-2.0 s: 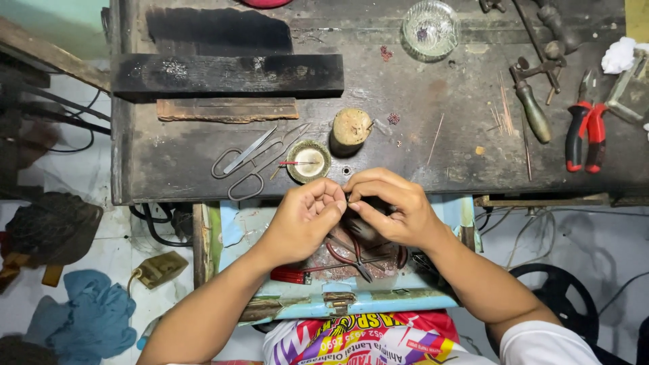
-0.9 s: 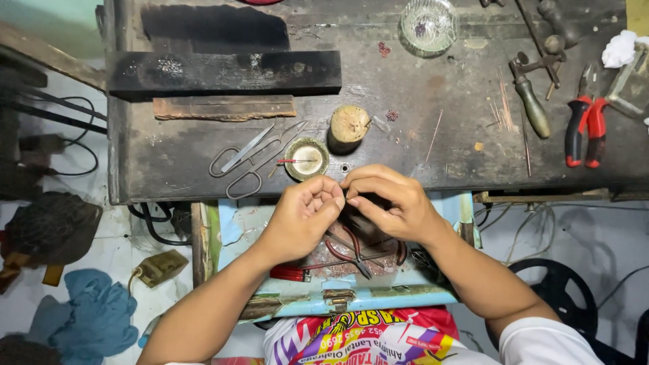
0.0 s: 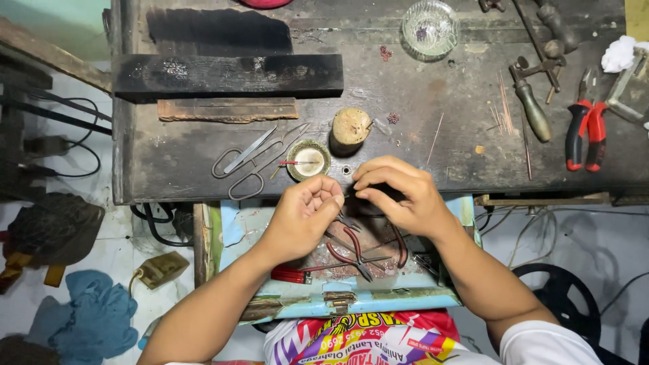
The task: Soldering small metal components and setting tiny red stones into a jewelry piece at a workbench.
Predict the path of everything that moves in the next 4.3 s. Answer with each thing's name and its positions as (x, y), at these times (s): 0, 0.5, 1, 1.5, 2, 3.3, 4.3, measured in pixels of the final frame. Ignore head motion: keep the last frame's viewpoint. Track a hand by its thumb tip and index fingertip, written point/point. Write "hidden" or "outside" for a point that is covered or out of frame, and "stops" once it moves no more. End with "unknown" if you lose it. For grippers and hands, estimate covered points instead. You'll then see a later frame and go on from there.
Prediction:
right hand: (358, 189)/(356, 190) (381, 171)/(379, 170) (365, 177)/(362, 165) (350, 196)/(353, 193) (350, 199)/(351, 195) (352, 193)/(349, 191) (358, 185)/(357, 178)

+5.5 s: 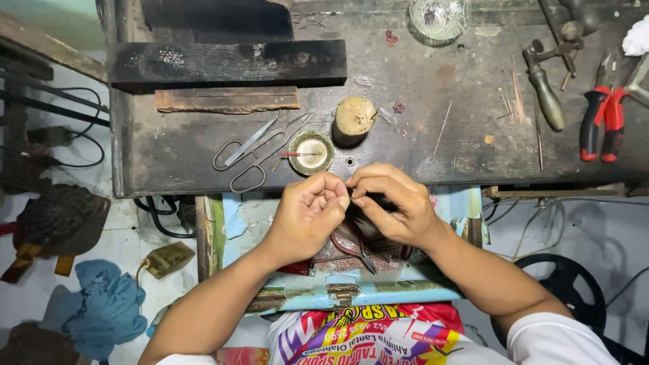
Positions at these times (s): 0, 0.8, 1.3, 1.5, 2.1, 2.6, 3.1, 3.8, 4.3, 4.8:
left hand: (346, 200)/(348, 198) (342, 194)/(345, 192) (345, 197)/(348, 195) (345, 197)/(348, 196) (345, 199)/(347, 199) (344, 198)/(347, 199) (344, 197)/(347, 197) (330, 178)/(332, 173) (330, 178)/(331, 174) (349, 189)/(349, 176)
right hand: (354, 195)/(353, 197) (354, 191)/(359, 193) (354, 190)/(358, 192) (354, 193)/(358, 195) (353, 195)/(356, 197) (352, 194)/(355, 197) (352, 191)/(356, 195) (386, 159)/(383, 160) (390, 152)/(380, 141) (355, 187)/(365, 181)

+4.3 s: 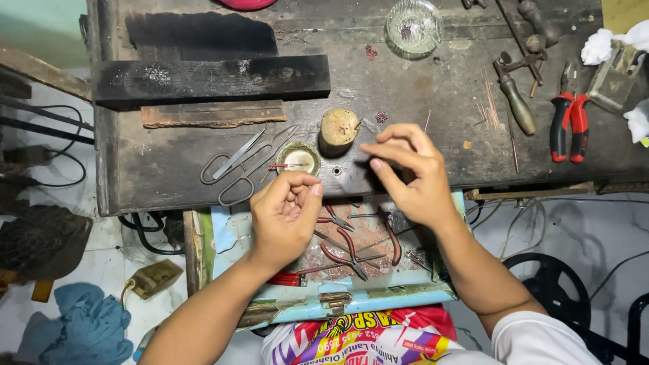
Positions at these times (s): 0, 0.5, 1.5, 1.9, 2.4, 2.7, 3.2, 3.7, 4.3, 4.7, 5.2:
small jewelry piece with red stones: hidden (348, 194) (380, 158) (373, 162) (345, 179) (350, 191) (340, 197) (334, 193) (336, 187) stops
thin metal needle file: (340, 264) (340, 264) (340, 264) (344, 256) (348, 247) (351, 242) (335, 253) (333, 245) (343, 238) stops
left hand: (318, 188)/(319, 184) (337, 198)/(336, 186) (357, 222)/(362, 215) (371, 263)/(368, 257) (390, 278)/(385, 274) (352, 241)/(352, 238) (343, 231)/(343, 230) (339, 225)/(341, 222) (346, 226)/(343, 216) (349, 228)/(345, 220) (343, 224)/(349, 218)
right hand: (374, 160)/(365, 150) (343, 196)/(352, 190) (378, 160)/(392, 155) (371, 161)/(382, 159) (346, 177)/(374, 157) (349, 193)/(377, 175) (343, 197)/(365, 181) (337, 197)/(359, 179) (333, 186)/(338, 179) (335, 186)/(342, 183) (331, 191)/(342, 186)

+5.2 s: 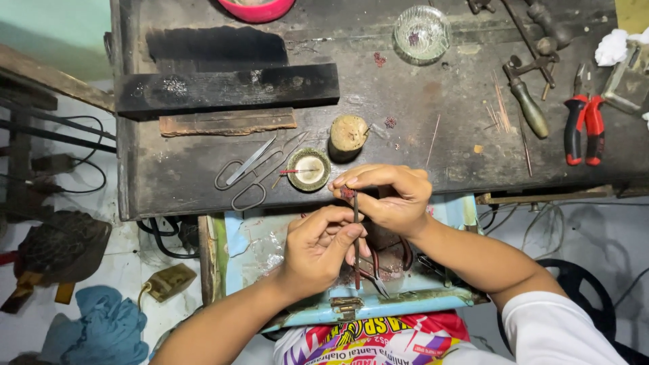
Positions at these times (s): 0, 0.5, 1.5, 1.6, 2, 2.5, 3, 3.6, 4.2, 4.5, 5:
small jewelry piece with red stones: (348, 192) (346, 192) (353, 173) (352, 173) (351, 176) (347, 179) (342, 181) (342, 181) (347, 175) (343, 180) (348, 175)
thin metal needle file: (357, 240) (355, 241) (345, 231) (344, 230) (340, 227) (339, 228) (345, 230) stops
left hand: (353, 226)/(359, 221) (352, 224)/(360, 218) (341, 214)/(349, 207) (342, 214)/(349, 207) (340, 212)/(347, 204) (336, 210)/(345, 203) (343, 213)/(349, 206) (343, 212)/(351, 207) (340, 212)/(350, 205) (338, 209)/(347, 203) (343, 213)/(352, 207)
right hand: (341, 193)/(351, 189) (338, 191)/(350, 187) (350, 174)/(358, 165) (351, 173)/(360, 167) (350, 176)/(357, 170) (346, 179)/(353, 173) (344, 181)/(350, 178) (344, 180)/(348, 176) (349, 178)/(366, 159) (346, 181)/(364, 160) (348, 176)/(363, 164)

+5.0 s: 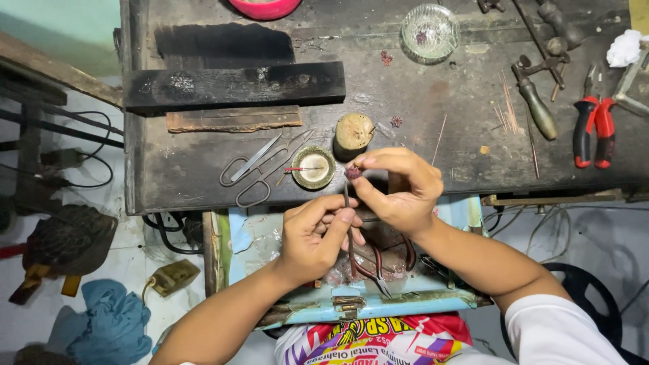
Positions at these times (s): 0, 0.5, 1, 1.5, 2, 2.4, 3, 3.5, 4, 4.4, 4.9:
small jewelry piece with red stones: (353, 173) (355, 172) (349, 177) (350, 180) (347, 179) (350, 184) (352, 192) (350, 192) (354, 199) (363, 203) (348, 216)
thin metal needle file: (350, 229) (356, 229) (347, 235) (349, 237) (347, 238) (337, 233) hidden hidden hidden hidden hidden
left hand: (347, 212)/(356, 206) (348, 212)/(357, 205) (351, 212)/(356, 206) (345, 210)/(353, 203) (352, 216)/(355, 208) (350, 217)/(356, 211) (356, 225)/(357, 217) (361, 232)/(357, 223) (350, 212)/(355, 212) (346, 210)/(343, 210) (337, 218)/(338, 212)
right hand: (353, 175)/(368, 162) (353, 173)/(366, 157) (351, 178)/(369, 159) (348, 179)/(367, 163) (343, 182)/(356, 179) (346, 187)/(359, 186) (348, 194)/(361, 193) (342, 195)/(361, 194) (349, 205)/(362, 204) (358, 213)/(377, 213) (365, 236)/(364, 229)

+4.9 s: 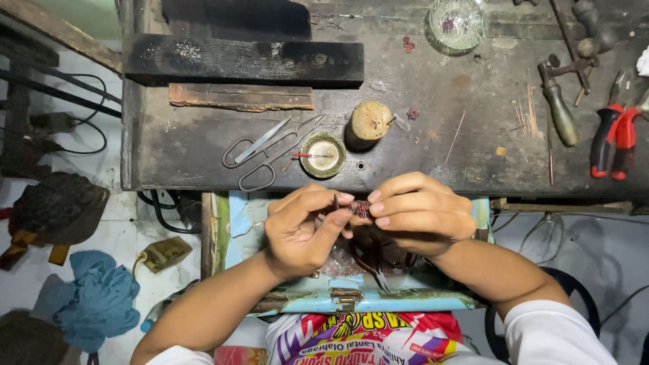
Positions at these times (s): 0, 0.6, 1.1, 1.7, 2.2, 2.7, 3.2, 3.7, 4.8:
small jewelry piece with red stones: (361, 210) (373, 193) (386, 167) (413, 148) (428, 155) (413, 153) (374, 197) (351, 178) (355, 180)
thin metal needle file: hidden hidden (422, 259) (445, 269) (445, 269) (396, 248) (353, 246) stops
left hand: (351, 211)/(352, 205) (353, 210)/(352, 201) (387, 270)/(385, 264) (371, 244)/(379, 239) (379, 217)/(388, 211) (373, 249)/(374, 237) (376, 201)/(375, 188) (352, 186)/(348, 171) (358, 185)/(352, 173)
right hand: (379, 232)/(377, 225) (380, 214)/(387, 207) (388, 177)/(409, 164) (407, 157)/(424, 150) (434, 157)/(442, 149) (415, 158)/(421, 150) (375, 196)/(379, 191) (431, 139)/(430, 133) (423, 140)/(425, 138)

